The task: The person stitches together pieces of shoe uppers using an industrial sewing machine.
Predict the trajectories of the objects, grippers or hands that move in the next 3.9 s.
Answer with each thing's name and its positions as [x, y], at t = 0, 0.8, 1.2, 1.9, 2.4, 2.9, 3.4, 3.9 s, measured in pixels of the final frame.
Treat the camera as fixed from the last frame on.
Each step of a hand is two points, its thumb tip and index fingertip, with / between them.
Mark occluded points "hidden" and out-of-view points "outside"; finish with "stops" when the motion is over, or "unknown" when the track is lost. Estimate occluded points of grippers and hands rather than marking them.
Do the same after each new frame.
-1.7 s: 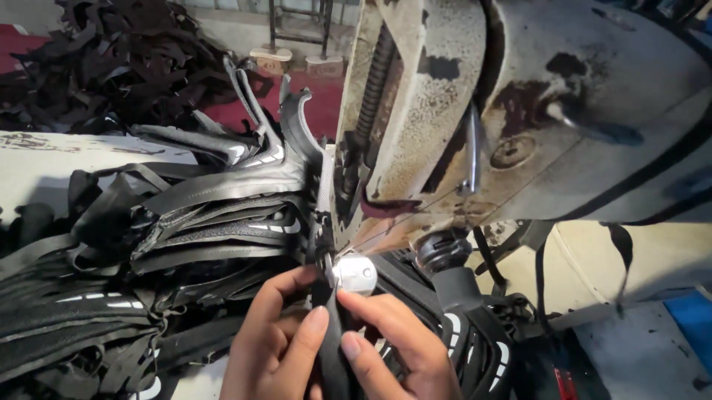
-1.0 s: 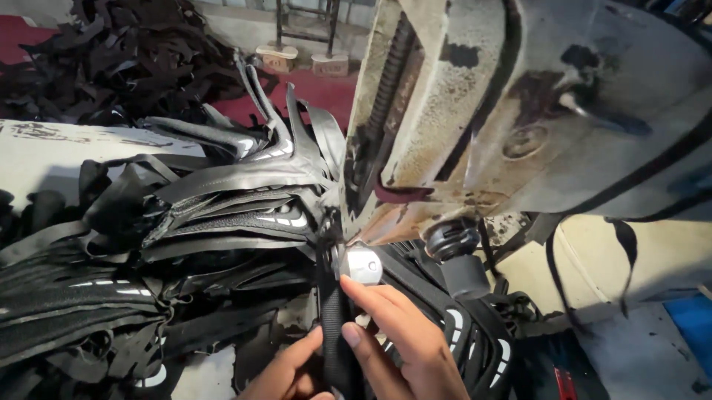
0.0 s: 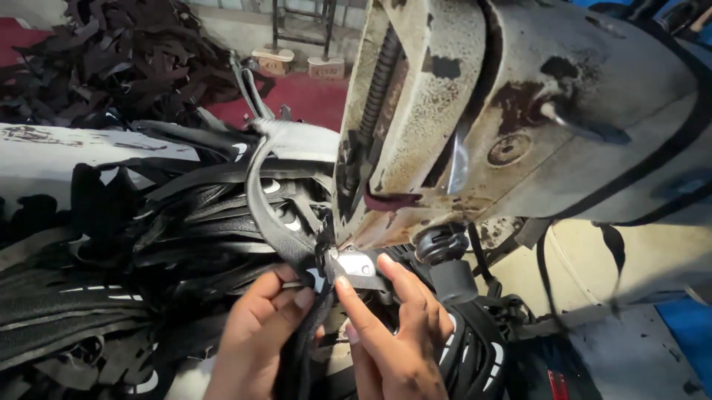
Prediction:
black shoe upper piece with white marks: [306, 270] [301, 242] [295, 253] [291, 260] [295, 227] [256, 201] [214, 208] [214, 208]
black shoe upper piece with white marks: hidden hidden hidden hidden hidden [395, 270] [333, 336] [328, 339]
left hand: [309, 297]/[318, 274] [310, 278]/[305, 259] [303, 292]/[302, 271] [310, 288]/[294, 274] [329, 377]/[320, 368] [308, 293]/[303, 245] [318, 333]/[292, 287] [317, 304]/[303, 263]
right hand: [355, 329]/[341, 288] [672, 301]/[710, 289] [637, 290]/[674, 279] [333, 333]/[338, 276] [346, 335]/[344, 287] [403, 290]/[401, 266] [357, 356]/[361, 310] [344, 334]/[340, 287]

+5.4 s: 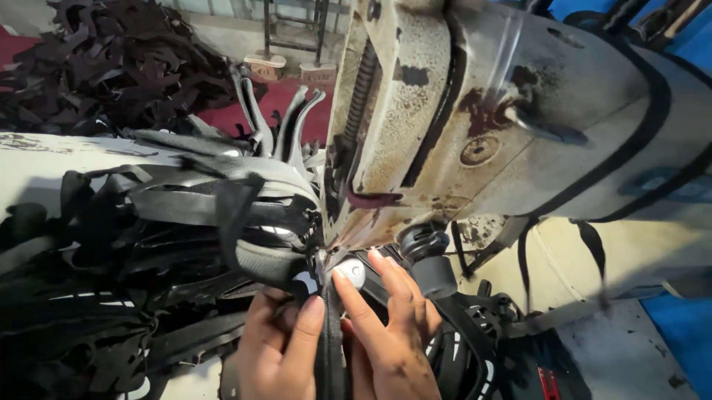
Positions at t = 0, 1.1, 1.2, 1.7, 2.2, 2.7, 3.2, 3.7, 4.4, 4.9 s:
black shoe upper piece with white marks: [295, 272] [286, 247] [285, 245] [288, 263] [296, 231] [310, 183] [298, 162] stops
black shoe upper piece with white marks: hidden hidden hidden hidden hidden hidden [463, 301] [322, 334] [316, 341] [314, 345]
left hand: [321, 307]/[308, 282] [287, 292]/[288, 278] [287, 287]/[290, 274] [306, 311]/[291, 288] [319, 383]/[296, 331] [306, 284]/[300, 242] [351, 385]/[345, 365] [315, 342]/[288, 298] [302, 306]/[281, 257] [303, 382]/[291, 319]
right hand: [351, 330]/[340, 282] [620, 287]/[639, 278] [601, 301]/[617, 287] [326, 334]/[330, 281] [331, 332]/[325, 291] [331, 332]/[331, 283] [462, 309]/[466, 284] [349, 354]/[344, 310] [329, 330]/[326, 282] [331, 337]/[329, 287]

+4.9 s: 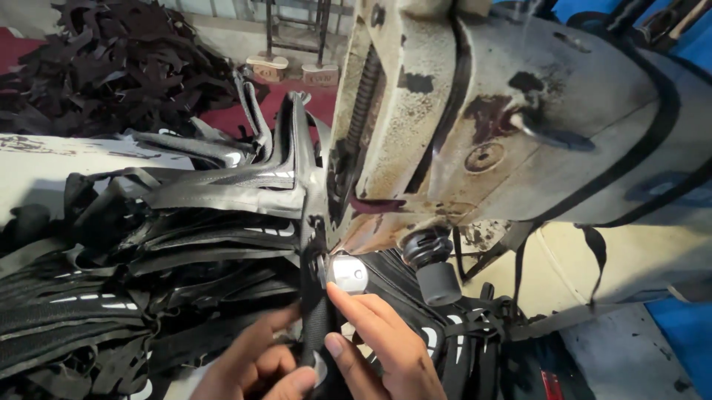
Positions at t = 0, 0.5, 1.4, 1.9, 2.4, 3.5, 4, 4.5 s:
black shoe upper piece with white marks: [317, 344] [307, 285] [295, 264] [298, 251] [299, 254] [303, 219] [206, 147] [206, 147]
black shoe upper piece with white marks: hidden hidden hidden hidden hidden hidden [327, 368] [341, 334]
left hand: [306, 381]/[294, 318] [298, 281]/[304, 242] [305, 292]/[295, 282] [298, 300]/[297, 278] [305, 289]/[297, 279] [310, 329]/[296, 285] [306, 346]/[296, 328] [347, 355]/[336, 319]
right hand: [335, 337]/[333, 286] [341, 327]/[333, 286] [466, 340]/[467, 320] [610, 307]/[657, 296] [428, 351]/[444, 322] [334, 336]/[332, 289] [345, 362]/[341, 336] [357, 362]/[375, 332]

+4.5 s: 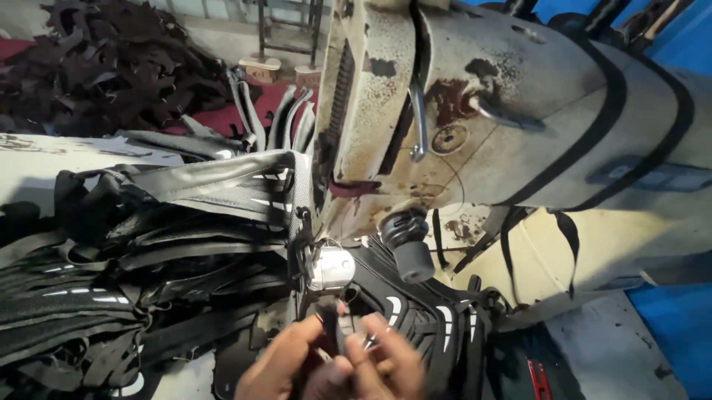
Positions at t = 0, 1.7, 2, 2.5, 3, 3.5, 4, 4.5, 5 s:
black shoe upper piece with white marks: [334, 333] [307, 318] [305, 275] [291, 266] [289, 255] [287, 240] [288, 249] [284, 269] [290, 229]
left hand: [339, 354]/[328, 318] [294, 372]/[295, 311] [290, 284]/[291, 240] [287, 294]/[297, 275] [298, 283]/[284, 275] [283, 289]/[292, 263] [288, 288]/[296, 262] [298, 302]/[286, 278] [313, 372]/[294, 326]
right hand: [350, 362]/[368, 331] [325, 339]/[321, 286] [338, 321]/[327, 283] [341, 323]/[332, 278] [370, 334]/[363, 292] [592, 293]/[632, 280] [583, 292]/[612, 282] [318, 337]/[323, 283] [329, 330]/[324, 287]

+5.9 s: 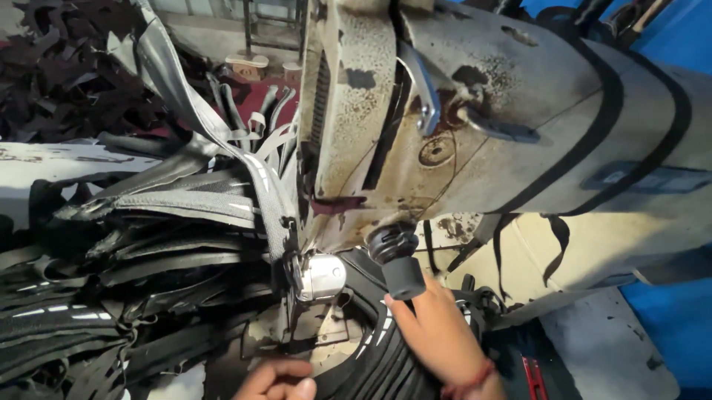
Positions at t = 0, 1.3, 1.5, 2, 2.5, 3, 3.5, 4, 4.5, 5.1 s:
black shoe upper piece with white marks: [398, 306] [305, 333] [306, 333] [308, 336] [304, 341] [299, 338] [290, 278] [281, 272] [278, 262] [276, 265]
left hand: [301, 368]/[290, 347] [295, 332]/[277, 280] [293, 321]/[277, 267] [295, 315]/[284, 269] [291, 334]/[267, 286] [288, 369]/[279, 309] [282, 282]/[278, 244] [286, 298]/[297, 281] [280, 288]/[274, 272] [283, 296]/[287, 279]
right hand: [388, 301]/[393, 284] [316, 334]/[311, 294] [318, 325]/[309, 287] [318, 329]/[308, 292] [316, 326]/[307, 283] [313, 336]/[309, 286] [329, 322]/[315, 284] [330, 330]/[319, 280] [565, 314]/[582, 300] [598, 282]/[630, 272]

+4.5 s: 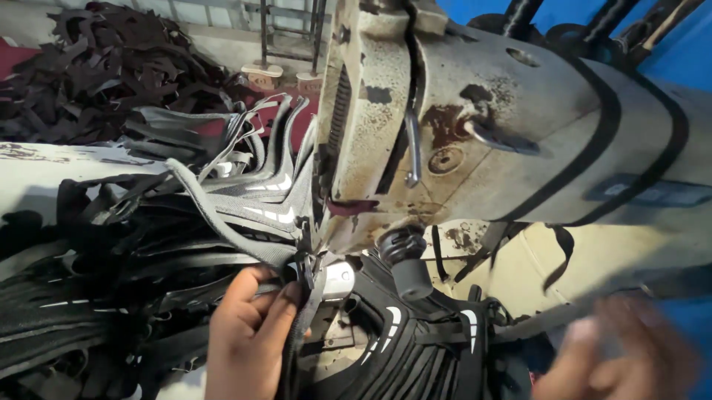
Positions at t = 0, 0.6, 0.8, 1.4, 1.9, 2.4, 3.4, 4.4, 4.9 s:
black shoe upper piece with white marks: [287, 263] [285, 266] [284, 245] [292, 268] [289, 230] [292, 169] [289, 156] stops
left hand: [288, 289]/[283, 273] [291, 297]/[295, 281] [287, 286]/[295, 266] [301, 333]/[284, 300] [308, 374]/[303, 358] [297, 296]/[297, 262] [316, 354]/[308, 314] [304, 315]/[296, 266] [301, 323]/[285, 282]
right hand: [569, 325]/[585, 312] [601, 295]/[634, 286] [588, 298]/[604, 293] [323, 329]/[322, 284] [323, 337]/[321, 291] [326, 350]/[323, 303] unknown

